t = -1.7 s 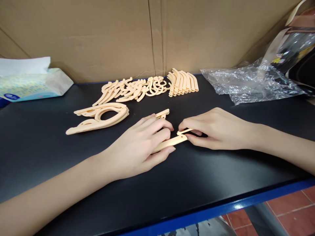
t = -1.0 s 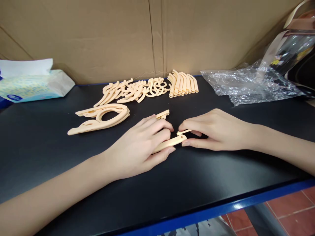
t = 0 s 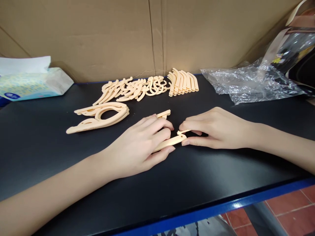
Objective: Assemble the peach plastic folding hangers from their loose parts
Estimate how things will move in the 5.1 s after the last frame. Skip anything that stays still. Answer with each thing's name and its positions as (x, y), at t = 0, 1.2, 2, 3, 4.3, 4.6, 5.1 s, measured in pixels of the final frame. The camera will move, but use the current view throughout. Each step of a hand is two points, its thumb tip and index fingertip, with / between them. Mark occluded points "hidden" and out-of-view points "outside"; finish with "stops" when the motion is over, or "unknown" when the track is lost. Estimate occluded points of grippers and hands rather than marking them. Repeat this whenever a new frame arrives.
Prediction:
peach plastic hanger hook: (186, 131) (188, 131) (191, 132) (191, 133) (193, 142) stops
right hand: (184, 144)/(186, 138) (185, 143)/(190, 138) (183, 143)/(194, 135) (182, 139)/(195, 135) (184, 147)/(200, 144) stops

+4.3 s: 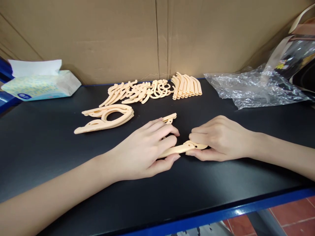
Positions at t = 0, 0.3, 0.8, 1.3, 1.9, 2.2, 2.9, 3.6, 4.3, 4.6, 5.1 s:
right hand: (188, 149)/(203, 147) (188, 150)/(204, 147) (187, 150)/(204, 147) (187, 149)/(201, 146) (188, 151)/(202, 146) (188, 150)/(203, 147) (188, 150)/(204, 146) (188, 151)/(204, 144) (187, 150)/(204, 146) (187, 150)/(204, 146) (186, 149)/(188, 139)

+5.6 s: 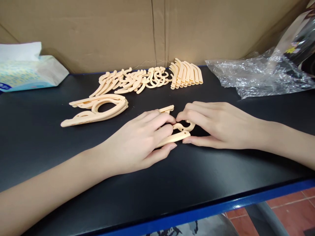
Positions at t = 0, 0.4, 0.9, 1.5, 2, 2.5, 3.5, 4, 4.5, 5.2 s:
peach plastic hanger hook: (186, 128) (187, 129) (187, 128) (187, 128) (191, 130) (193, 132) (193, 125) (193, 122) (196, 120) (197, 128)
peach plastic folding hanger arms: (169, 139) (169, 139) (169, 139) (170, 138) (170, 138) (170, 139) (170, 134) stops
left hand: (173, 143)/(167, 142) (172, 143)/(167, 143) (172, 144)/(167, 141) (172, 143)/(168, 140) (172, 143)/(167, 141) (173, 144)/(167, 142) (172, 140)/(172, 138) (172, 140)/(171, 137) (171, 136)/(171, 136) (172, 139)/(171, 139)
right hand: (185, 142)/(181, 126) (186, 143)/(174, 120) (186, 143)/(175, 121) (187, 142)/(177, 122) (187, 142)/(180, 124) (188, 142)/(183, 127) (186, 134)/(185, 130) (188, 128)/(199, 129) (187, 133)/(199, 128) (185, 136)/(204, 131)

